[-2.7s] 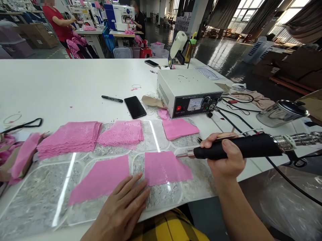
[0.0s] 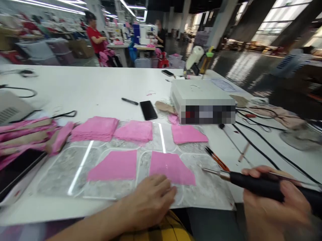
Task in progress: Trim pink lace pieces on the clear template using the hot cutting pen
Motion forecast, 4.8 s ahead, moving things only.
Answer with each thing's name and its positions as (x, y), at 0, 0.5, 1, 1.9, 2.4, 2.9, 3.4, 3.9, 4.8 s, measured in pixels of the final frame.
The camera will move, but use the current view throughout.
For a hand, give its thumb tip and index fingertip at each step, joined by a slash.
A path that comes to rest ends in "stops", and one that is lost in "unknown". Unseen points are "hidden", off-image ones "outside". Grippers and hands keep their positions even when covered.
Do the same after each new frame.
layered pink lace piece: (170, 167) (153, 159) (124, 166) (112, 170) (91, 128) hidden hidden hidden hidden
layered pink lace piece: (116, 167) (116, 167) (123, 169) (116, 170) (92, 130) hidden hidden hidden hidden
pink lace piece: hidden hidden hidden hidden hidden hidden (120, 137) (87, 179) (93, 179)
left hand: (173, 197)/(174, 196) (179, 165)/(179, 162) (99, 169)/(101, 169) (90, 163)/(92, 166) (79, 127)/(80, 124) (122, 142)/(122, 141) (124, 135)/(122, 138) (87, 175)/(88, 180) (122, 138)/(122, 134)

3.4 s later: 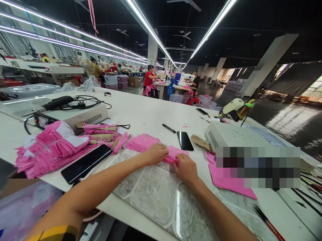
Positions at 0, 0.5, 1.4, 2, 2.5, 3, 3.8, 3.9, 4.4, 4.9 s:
pink lace piece: (173, 155) (152, 180) (158, 182) (158, 182) (158, 182) (158, 182) (179, 192) (180, 192) (175, 191) (184, 204)
pink lace piece: hidden hidden (169, 154) (167, 153) (199, 156) (209, 202) (214, 206) (214, 206) (214, 206) (204, 202)
left hand: (168, 154)/(165, 156) (135, 177)/(135, 183) (163, 156)/(163, 152) (167, 150)/(165, 149) (195, 165)/(188, 160) (188, 204)/(184, 203) (168, 190)/(174, 182) (169, 189)/(173, 181) (165, 201)/(168, 193) (173, 209)/(177, 192)
right hand: (176, 161)/(175, 161) (162, 195)/(159, 199) (175, 158)/(170, 157) (168, 150)/(166, 151) (205, 152)/(205, 153) (242, 234)/(240, 229) (181, 203)/(177, 199) (179, 201)/(176, 200) (186, 207)/(183, 208) (216, 220)/(209, 211)

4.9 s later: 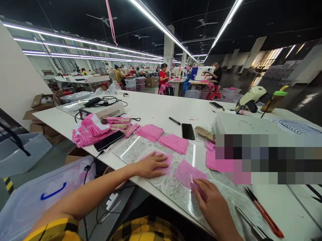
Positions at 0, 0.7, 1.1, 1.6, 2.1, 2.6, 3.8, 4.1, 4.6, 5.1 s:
pink lace piece: (189, 175) (194, 178) (197, 179) stops
plain pink mesh piece: hidden hidden hidden hidden (219, 159) (200, 175) (200, 184) stops
plain pink mesh piece: hidden hidden hidden hidden (219, 157) (200, 172) (199, 181) stops
left hand: (163, 176)/(169, 166) (172, 179)/(181, 170) (187, 161)/(191, 162) (214, 164)/(215, 160) (215, 160)/(215, 156) (186, 171)/(185, 173) (183, 176)/(179, 179) (182, 177)/(180, 179) stops
right hand: (195, 187)/(192, 182) (212, 202)/(208, 191) (219, 202)/(214, 193) (220, 203)/(215, 196) (224, 202)/(219, 193) (223, 187)/(219, 183) (226, 205)/(220, 197) (227, 205)/(222, 196) (225, 205)/(224, 199) (226, 206)/(224, 200)

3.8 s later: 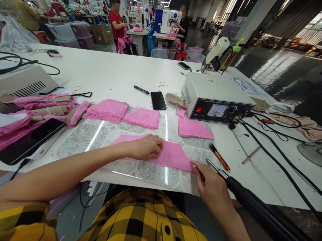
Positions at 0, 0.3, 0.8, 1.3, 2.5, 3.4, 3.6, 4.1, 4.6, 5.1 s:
plain pink mesh piece: (173, 155) (173, 156) (172, 156) (173, 156) (167, 154) (165, 156) (173, 158) stops
plain pink mesh piece: (173, 155) (173, 155) (172, 155) (173, 155) (167, 152) (163, 151) (142, 146) (144, 152) (131, 142) (128, 142)
left hand: (156, 156)/(153, 161) (156, 157)/(153, 161) (154, 159)/(153, 162) (154, 160)/(152, 163) (155, 154)/(155, 157) (155, 152)/(156, 157) (144, 130)/(149, 145) (141, 143)/(136, 144) (133, 124)/(128, 126) (120, 137)/(115, 137)
right hand: (196, 169)/(190, 162) (197, 169)/(192, 161) (196, 170)/(194, 163) (197, 170)/(194, 164) (165, 164)/(169, 155) (181, 149)/(172, 143) (147, 142)/(135, 138) (153, 156)/(156, 152) (151, 144)/(150, 145) (149, 151)/(146, 150)

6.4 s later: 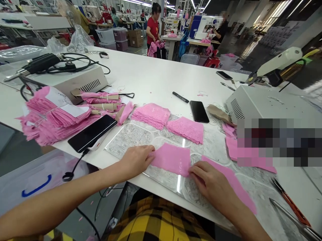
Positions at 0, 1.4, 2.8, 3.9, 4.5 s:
black hot cutting pen: (302, 234) (302, 234) outside outside outside
left hand: (152, 155)/(153, 154) (159, 165)/(166, 158) (220, 194)/(231, 185) stops
right hand: (193, 172)/(188, 173) (192, 148)/(189, 151) outside outside outside

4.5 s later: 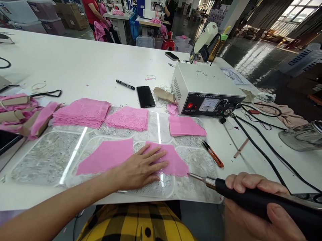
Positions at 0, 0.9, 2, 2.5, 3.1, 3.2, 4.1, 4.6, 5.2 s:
black hot cutting pen: (267, 203) (222, 191) (180, 189) (172, 185) (163, 182) (164, 183) (164, 181) (162, 182) (160, 182)
left hand: (159, 179)/(169, 163) (128, 167)/(146, 164) (135, 170)/(147, 168) (113, 174)/(126, 162) (112, 182)/(124, 174) (112, 182)/(124, 172) (112, 184)/(122, 175) (111, 183)/(121, 177) unknown
right hand: (268, 202)/(260, 189) (237, 195)/(225, 181) (177, 185)/(175, 177) (173, 182)/(171, 170) (164, 179)/(161, 169) (165, 177)/(162, 169) (165, 178)/(161, 168) (162, 179)/(158, 169) (160, 179)/(156, 169)

